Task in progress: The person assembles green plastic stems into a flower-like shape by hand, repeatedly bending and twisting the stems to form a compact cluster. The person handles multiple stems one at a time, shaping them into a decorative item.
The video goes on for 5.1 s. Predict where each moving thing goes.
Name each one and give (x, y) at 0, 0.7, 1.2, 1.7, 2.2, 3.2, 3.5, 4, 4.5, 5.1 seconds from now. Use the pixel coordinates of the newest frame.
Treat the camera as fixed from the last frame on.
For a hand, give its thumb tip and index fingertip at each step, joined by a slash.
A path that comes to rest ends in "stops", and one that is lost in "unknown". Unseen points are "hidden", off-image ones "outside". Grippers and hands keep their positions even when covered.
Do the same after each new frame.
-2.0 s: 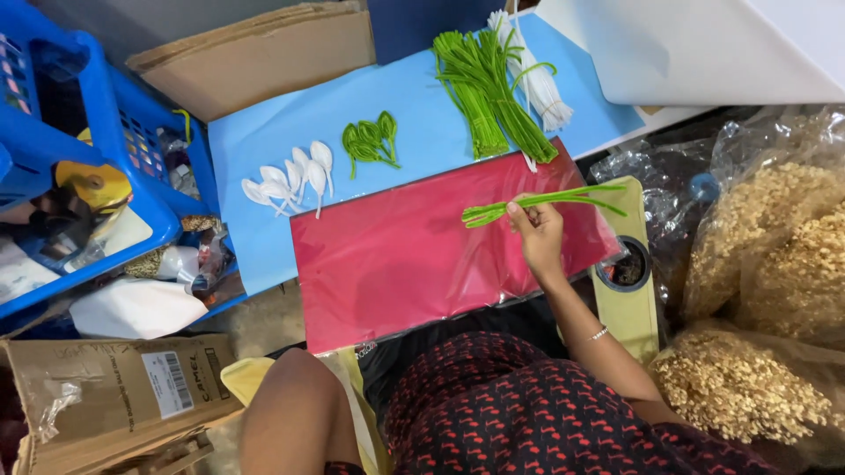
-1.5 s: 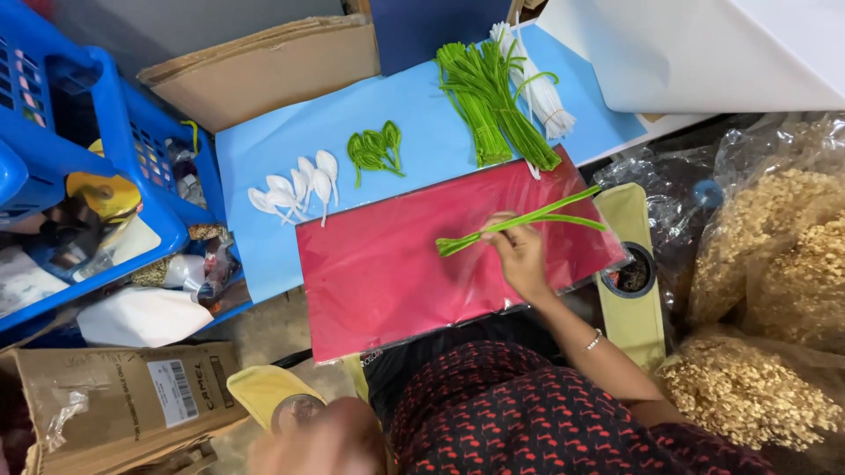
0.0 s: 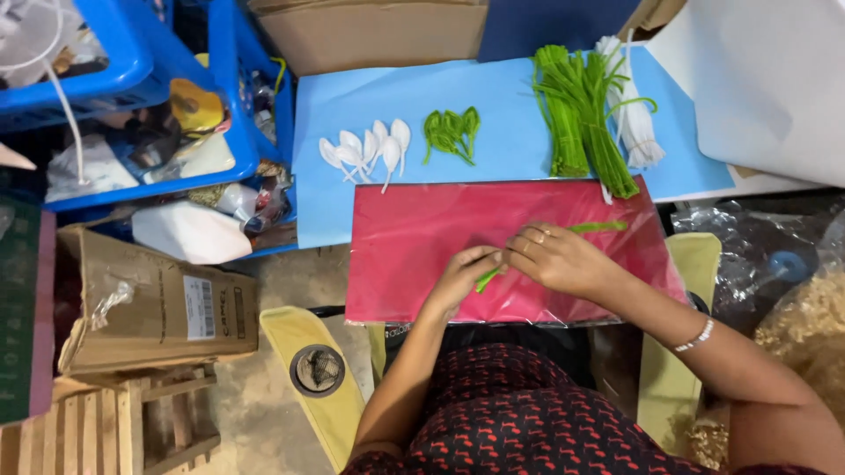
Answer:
looped green pipe cleaner bunch: (518, 257) (538, 290) (540, 233) (533, 161) (508, 242) (520, 246) (517, 265) (532, 199) (519, 179) (528, 246)
left hand: (502, 256)/(506, 251) (524, 289)/(529, 290) (528, 247)/(532, 241) (529, 158)/(525, 154) (501, 223)/(505, 213) (524, 254)/(521, 248) (524, 262)/(527, 262) (514, 219)/(507, 187) (528, 181)/(524, 181) (539, 244)/(539, 236)
right hand: (509, 256)/(512, 255) (541, 294)/(537, 287) (542, 243)/(537, 240) (530, 156)/(528, 160) (504, 234)/(500, 234) (538, 253)/(536, 256) (534, 262)/(528, 267) (536, 205)/(539, 208) (544, 182)/(538, 183) (528, 259)/(525, 250)

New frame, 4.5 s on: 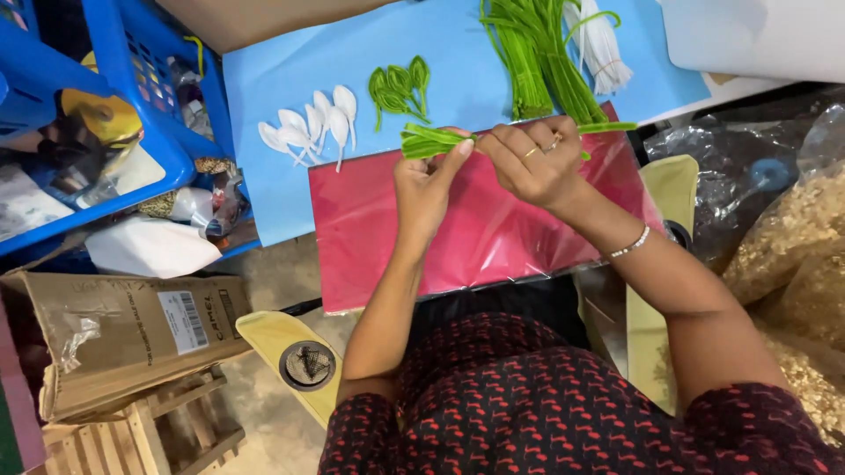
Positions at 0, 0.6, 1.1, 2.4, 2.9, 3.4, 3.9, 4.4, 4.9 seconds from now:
looped green pipe cleaner bunch: (465, 140) (489, 210) (485, 150) (499, 152) (506, 164) (503, 174) (488, 174) (453, 200) (488, 191)
left hand: (475, 140)/(472, 140) (497, 208)/(495, 200) (498, 150)/(488, 146) (493, 162)/(490, 145) (502, 173)/(493, 174) (501, 185)/(492, 183) (483, 182)/(477, 173) (450, 195)/(453, 197) (496, 197)/(483, 200)
right hand: (490, 139)/(486, 141) (493, 223)/(489, 213) (498, 163)/(497, 156) (505, 161)/(501, 166) (530, 137)/(536, 122) (548, 128)/(560, 137) (530, 129)/(527, 129) (495, 180)/(468, 177) (505, 168)/(506, 164)

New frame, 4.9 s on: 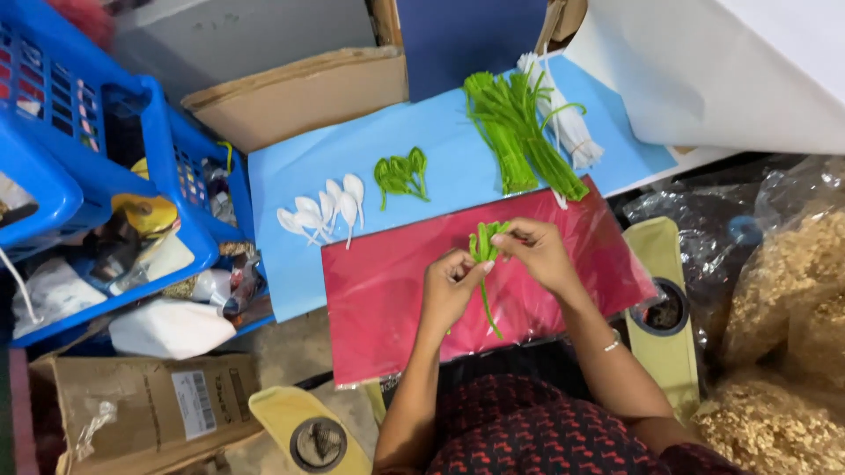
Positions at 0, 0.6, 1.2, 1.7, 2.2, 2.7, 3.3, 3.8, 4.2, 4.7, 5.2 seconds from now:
looped green pipe cleaner bunch: (483, 259) (492, 265) (493, 270) (490, 268) (495, 274) (499, 276) (513, 258) (504, 262) stops
left hand: (491, 263)/(479, 267) (498, 273)/(485, 276) (503, 279)/(490, 283) (496, 275)/(491, 282) (505, 281)/(493, 283) (507, 278)/(496, 272) (524, 269)/(511, 251) (514, 270)/(499, 263) (515, 271)/(503, 258) (506, 272)/(499, 253) (517, 277)/(510, 256)
right hand: (497, 237)/(497, 234) (516, 224)/(517, 225) (488, 256)/(493, 219) (519, 238)/(518, 220) (523, 243)/(523, 229) (513, 251)/(515, 236) (535, 221)/(542, 214) (512, 225)/(513, 215) (505, 227)/(506, 227) (497, 229)/(496, 216) (498, 240)/(495, 234)

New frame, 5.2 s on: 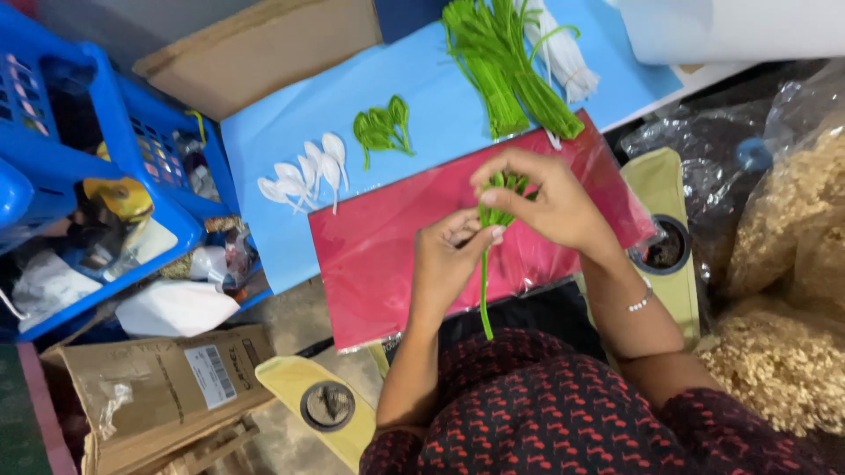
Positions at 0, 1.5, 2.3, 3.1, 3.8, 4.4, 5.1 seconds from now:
looped green pipe cleaner bunch: (490, 220) (495, 246) (487, 226) (479, 223) (474, 217) (471, 212) (480, 216)
left hand: (505, 232)/(497, 210) (502, 257)/(498, 231) (502, 231)/(493, 229) (496, 225)/(489, 214) (487, 226)/(482, 220) (489, 212)/(480, 201) (455, 191)/(473, 154)
right hand: (480, 195)/(477, 189) (507, 202)/(503, 203) (503, 190)/(500, 173) (485, 186)/(486, 184) (475, 195)/(471, 177) (489, 182)/(495, 172) (478, 228)/(482, 227)

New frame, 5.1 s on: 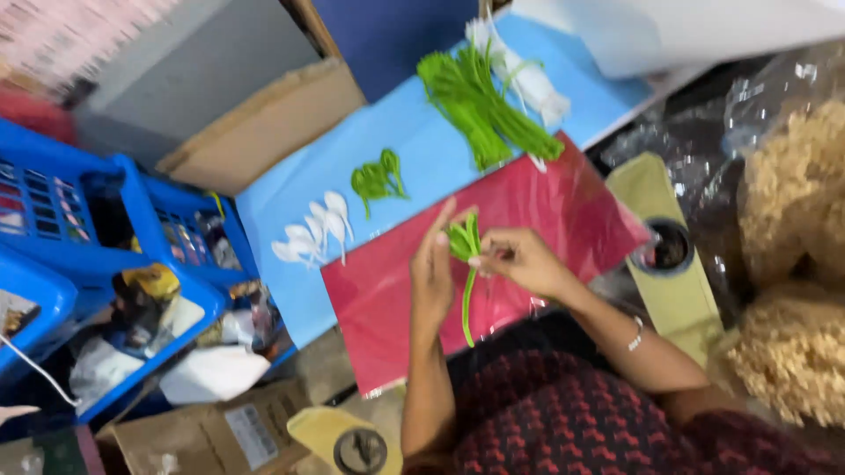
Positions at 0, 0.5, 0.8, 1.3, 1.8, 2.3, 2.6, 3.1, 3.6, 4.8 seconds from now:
looped green pipe cleaner bunch: (470, 255) (489, 246) (482, 251) (490, 242) (475, 243) (468, 254) (467, 257) (470, 254) (491, 221) (467, 249)
left hand: (440, 238)/(451, 201) (457, 233)/(451, 216) (460, 233)/(459, 232) (420, 247)/(401, 229) (461, 264)/(449, 251) (448, 248)/(443, 240) (432, 243)/(431, 223) (417, 220)/(427, 223) (461, 238)/(444, 213) (471, 262)/(487, 242)
right hand: (473, 265)/(477, 263) (490, 258)/(495, 253) (485, 260)/(489, 256) (485, 249)/(488, 246) (480, 245)/(481, 234) (472, 264)/(472, 253) (475, 265)/(469, 263) (480, 260)/(472, 257) (493, 228)/(486, 221) (475, 271)/(460, 267)

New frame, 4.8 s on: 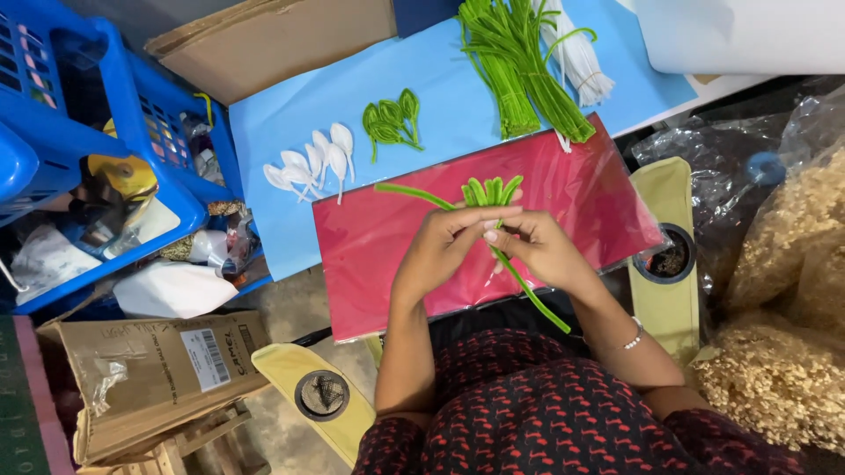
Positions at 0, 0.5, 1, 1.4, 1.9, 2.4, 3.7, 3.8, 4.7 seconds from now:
looped green pipe cleaner bunch: (491, 211) (480, 222) (484, 214) (507, 197) (486, 210) (531, 316) (486, 202) (478, 193) (476, 190)
left hand: (498, 225)/(523, 207) (496, 219)/(508, 181) (502, 208)/(517, 176) (491, 215)/(521, 194) (491, 219)/(511, 196) (534, 331)/(557, 351) (500, 211)/(506, 174) (493, 209)/(496, 168) (483, 197)/(490, 161)
right hand: (489, 238)/(474, 230) (481, 243)/(475, 255) (483, 234)/(477, 257) (501, 212)/(486, 228) (486, 232)/(477, 243) (528, 244)/(479, 236) (582, 173)/(598, 127) (590, 202)/(602, 153) (498, 245)/(500, 210)

